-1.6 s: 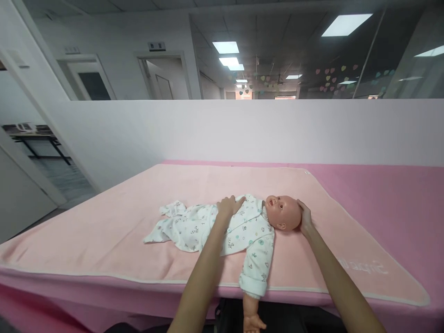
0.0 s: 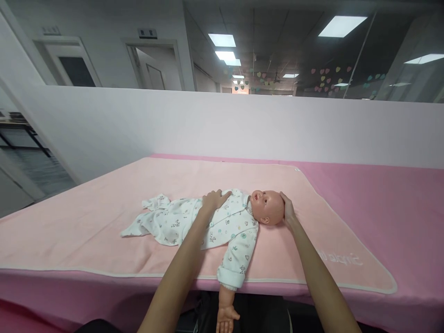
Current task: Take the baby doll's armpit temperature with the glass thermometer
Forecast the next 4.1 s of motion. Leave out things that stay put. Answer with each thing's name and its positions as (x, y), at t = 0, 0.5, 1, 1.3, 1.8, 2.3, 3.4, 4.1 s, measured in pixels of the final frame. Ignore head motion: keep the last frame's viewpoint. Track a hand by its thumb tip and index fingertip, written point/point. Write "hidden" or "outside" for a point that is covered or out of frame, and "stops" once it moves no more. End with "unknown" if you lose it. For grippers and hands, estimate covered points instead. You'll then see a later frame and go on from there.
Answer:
left hand: (231, 192)/(222, 195) (231, 193)/(222, 196) (231, 193)/(222, 196) (226, 189)/(223, 192) (246, 212)/(246, 205) (235, 189)/(233, 198) (231, 186)/(231, 192) (232, 187)/(232, 193)
right hand: (278, 191)/(268, 195) (279, 192)/(274, 195) (281, 192)/(279, 192) (278, 193)/(274, 197) (278, 193)/(272, 196) (275, 192)/(272, 190) (239, 194)/(238, 197) (240, 184)/(240, 188)

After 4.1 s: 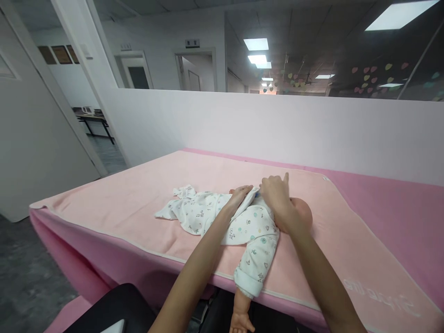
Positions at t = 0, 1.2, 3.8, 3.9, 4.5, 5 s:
glass thermometer with blue end: hidden (278, 147) (305, 257) stops
left hand: (255, 187)/(254, 193) (268, 207)/(269, 206) (261, 204)/(265, 202) (261, 203)/(264, 202) (261, 205)/(264, 203) (259, 210)/(265, 202)
right hand: (265, 185)/(263, 188) (306, 150)/(298, 148) (262, 208)/(259, 201) stops

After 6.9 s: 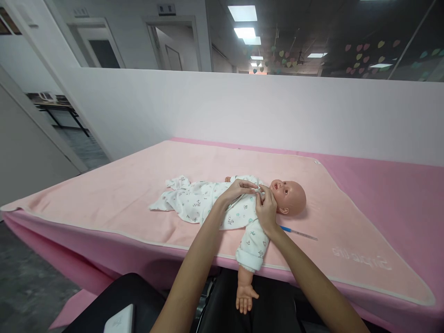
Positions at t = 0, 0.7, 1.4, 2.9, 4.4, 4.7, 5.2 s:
left hand: (256, 193)/(259, 187) (256, 193)/(259, 191) (254, 192)/(258, 194) (243, 201)/(247, 191) (235, 198)/(241, 193) (238, 199)/(242, 195) (239, 200)/(243, 198)
right hand: (259, 193)/(258, 185) (260, 194)/(254, 187) (260, 193)/(254, 190) (249, 200)/(242, 200) (246, 202)/(241, 199) (244, 202)/(239, 202) (246, 200)/(239, 202)

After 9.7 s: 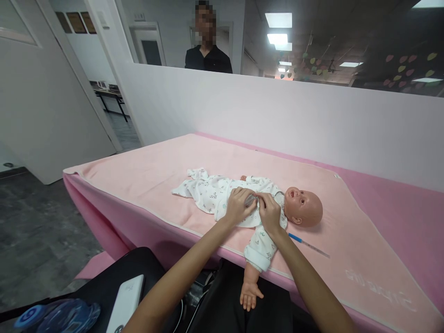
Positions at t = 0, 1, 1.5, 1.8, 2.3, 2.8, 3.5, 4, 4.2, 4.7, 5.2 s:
left hand: (254, 200)/(256, 198) (257, 200)/(258, 197) (254, 200)/(255, 196) (240, 200)/(245, 197) (234, 193)/(240, 190) (232, 195)/(240, 193) (238, 201)/(242, 198) (237, 198)/(241, 199) (239, 199)/(240, 200) (240, 197)/(234, 206) (233, 192)/(229, 197)
right hand: (261, 198)/(254, 196) (262, 197)/(256, 197) (263, 195)/(259, 191) (266, 196)/(258, 193) (243, 199)/(243, 197) (243, 201)/(241, 201) (245, 198)/(243, 200) (246, 197)/(244, 200) (247, 197)/(244, 200) (248, 198)/(246, 201) (254, 197)/(250, 196)

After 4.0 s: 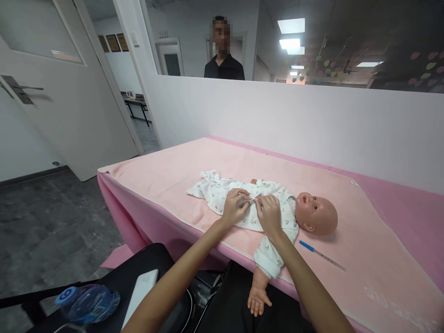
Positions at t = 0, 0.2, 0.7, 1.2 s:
left hand: (247, 201)/(251, 202) (250, 202)/(251, 203) (250, 200)/(244, 208) (243, 194)/(239, 199)

